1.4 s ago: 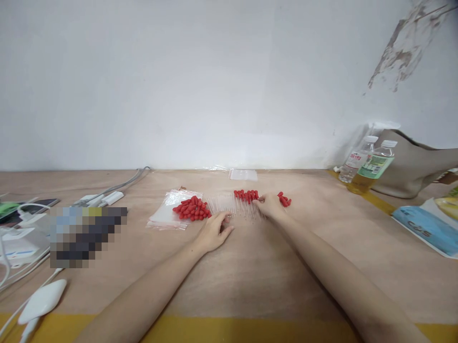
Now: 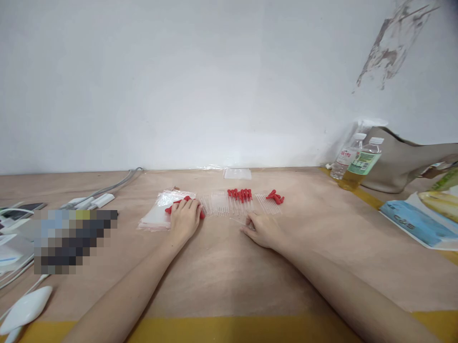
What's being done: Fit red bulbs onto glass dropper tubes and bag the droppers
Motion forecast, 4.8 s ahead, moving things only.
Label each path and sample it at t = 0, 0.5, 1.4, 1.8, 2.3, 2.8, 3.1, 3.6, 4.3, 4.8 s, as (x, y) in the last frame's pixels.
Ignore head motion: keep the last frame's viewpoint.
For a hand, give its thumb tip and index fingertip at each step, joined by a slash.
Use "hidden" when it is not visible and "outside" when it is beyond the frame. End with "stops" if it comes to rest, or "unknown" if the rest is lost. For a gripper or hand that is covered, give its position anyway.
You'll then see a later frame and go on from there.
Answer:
red rubber bulb: hidden (232, 228) (226, 221) (226, 224) (227, 230) (229, 235) (228, 225) (253, 193) stops
clear glass dropper tube: (245, 219) (248, 218) (241, 222) (240, 224) (240, 228) (241, 233) (241, 227) (257, 204) hidden hidden
red rubber bulb: hidden hidden hidden hidden hidden hidden hidden (252, 228) (254, 230) (226, 218)
left hand: (201, 206)/(200, 207) (224, 229)/(227, 231) (227, 222)/(231, 223) (229, 224)/(232, 225) (232, 231)/(234, 232) (234, 237)/(236, 237) (230, 228)/(233, 223) (224, 228)/(227, 224) (255, 234)/(260, 229) (229, 221)/(230, 212)
right hand: (244, 227)/(249, 225) (253, 220)/(254, 224) (248, 224)/(245, 225) (245, 226)/(243, 229) (247, 228)/(245, 231) (244, 230)/(246, 237) (243, 226)/(246, 231) (256, 199)/(261, 207) (257, 201)/(259, 202) (254, 207)/(253, 210)

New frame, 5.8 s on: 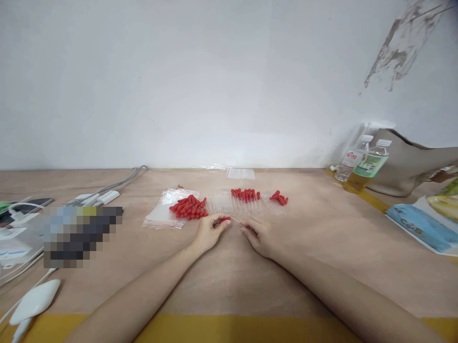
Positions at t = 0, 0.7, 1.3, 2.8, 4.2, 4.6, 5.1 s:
red rubber bulb: (225, 219) (227, 229) (229, 226) (258, 195) stops
clear glass dropper tube: hidden hidden hidden hidden (243, 220) (242, 224) (242, 229)
left hand: (230, 222)/(231, 219) (234, 230)/(235, 231) (233, 229)/(236, 223) (210, 203)/(208, 204) (233, 222)/(234, 223) (233, 224)/(235, 226) (236, 231)/(236, 234)
right hand: (245, 229)/(239, 228) (247, 229)/(243, 231) (244, 229)/(243, 233) (264, 202)/(265, 207) (249, 224)/(247, 225) (249, 227)/(245, 228) (248, 228)/(246, 232)

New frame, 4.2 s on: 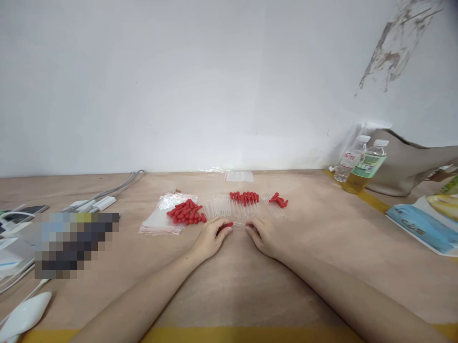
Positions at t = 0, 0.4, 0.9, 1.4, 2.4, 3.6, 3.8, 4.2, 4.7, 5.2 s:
red rubber bulb: (227, 225) (227, 228) (228, 234) (230, 233) (261, 198) stops
clear glass dropper tube: (242, 224) (241, 229) (241, 234) (242, 233) (263, 207) hidden hidden hidden hidden hidden
red rubber bulb: hidden hidden hidden hidden hidden hidden (208, 212) (230, 225) (230, 226) (231, 236)
clear glass dropper tube: hidden hidden hidden hidden hidden (266, 212) (259, 216) (248, 225) (243, 226) (243, 235)
left hand: (231, 227)/(233, 227) (232, 228)/(234, 230) (234, 235)/(235, 239) (235, 234)/(237, 236) (229, 233)/(230, 232) (207, 218)/(207, 218) (211, 214)/(213, 214) (235, 230)/(230, 227) (235, 229)/(232, 222) (235, 237)/(238, 238)
right hand: (248, 228)/(246, 229) (248, 231)/(244, 233) (247, 232)/(245, 236) (245, 232)/(245, 238) (266, 203)/(265, 206) (268, 214)/(265, 212) (264, 220)/(258, 216) (255, 227)/(253, 230) (251, 230)/(248, 232) (250, 235)/(246, 239)

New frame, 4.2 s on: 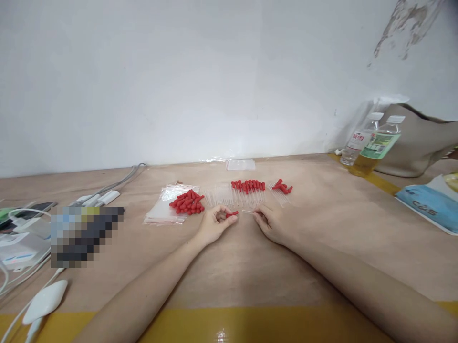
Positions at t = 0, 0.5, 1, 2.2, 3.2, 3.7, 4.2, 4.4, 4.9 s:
red rubber bulb: (232, 213) (232, 214) (233, 223) (263, 186) stops
clear glass dropper tube: (250, 212) (245, 214) (245, 222) (268, 197) hidden hidden hidden hidden hidden
red rubber bulb: hidden hidden hidden hidden hidden hidden hidden (223, 204) (233, 211)
clear glass dropper tube: hidden hidden hidden hidden hidden hidden (261, 205) (255, 204) (248, 211)
left hand: (236, 218)/(232, 215) (237, 217)/(233, 211) (237, 225)/(240, 226) (230, 221)/(231, 208) (222, 214)/(220, 213) (202, 204)/(201, 206) (203, 199)/(204, 200) (218, 206)/(220, 201) (231, 213)/(234, 208)
right hand: (257, 214)/(255, 218) (253, 217)/(250, 220) (252, 222)/(248, 226) (272, 191)/(268, 193) (274, 195)/(277, 195) (274, 190)/(277, 194) (262, 207)/(263, 209) (260, 210)/(253, 206) (255, 217)/(248, 214)

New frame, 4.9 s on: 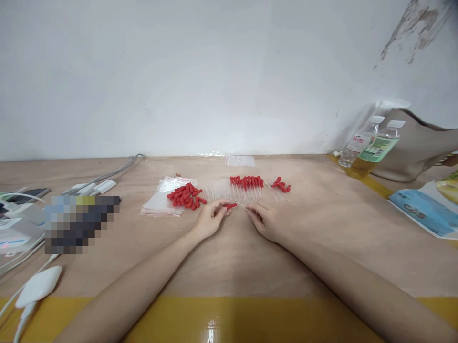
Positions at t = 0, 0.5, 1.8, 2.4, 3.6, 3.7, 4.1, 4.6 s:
red rubber bulb: (230, 206) (228, 210) (227, 218) (263, 183) stops
clear glass dropper tube: (245, 207) (242, 215) (241, 220) (266, 193) hidden hidden hidden hidden
red rubber bulb: hidden hidden hidden hidden (279, 187) (277, 189) (261, 204) (260, 204)
left hand: (228, 208)/(232, 203) (232, 211)/(234, 211) (233, 222)/(236, 217) (227, 220)/(229, 214) (210, 200)/(209, 197) (213, 198)/(210, 197) (213, 189)/(208, 191) (210, 192)/(208, 193)
right hand: (251, 213)/(245, 209) (246, 220)/(243, 221) (242, 221)/(244, 227) (263, 190)/(265, 195) (274, 188)/(273, 186) (273, 192)/(270, 190) (259, 205)/(259, 203) (258, 205)/(254, 204)

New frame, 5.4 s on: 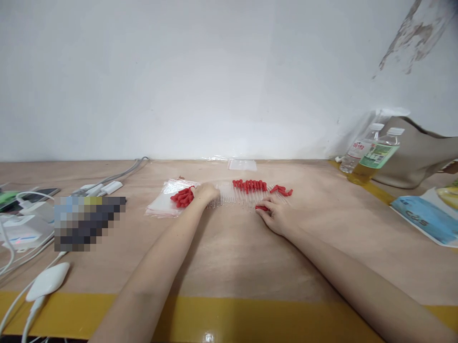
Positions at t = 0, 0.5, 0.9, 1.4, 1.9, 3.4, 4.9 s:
red rubber bulb: (261, 207) (251, 210) (248, 212) (248, 217) (248, 215) (253, 174) (249, 180)
clear glass dropper tube: (216, 200) (232, 209) (236, 211) (239, 217) (237, 215) (256, 186) hidden
left hand: (218, 190)/(215, 192) (227, 213)/(232, 208) (228, 214)/(234, 209) (227, 217)/(240, 214) (231, 216)/(236, 209) (230, 214)/(230, 210) (208, 192)/(203, 192)
right hand: (259, 209)/(256, 208) (251, 212)/(246, 211) (248, 216)/(241, 212) (247, 219)/(242, 217) (245, 219)/(243, 216) (250, 175)/(249, 173) (270, 202)/(268, 201)

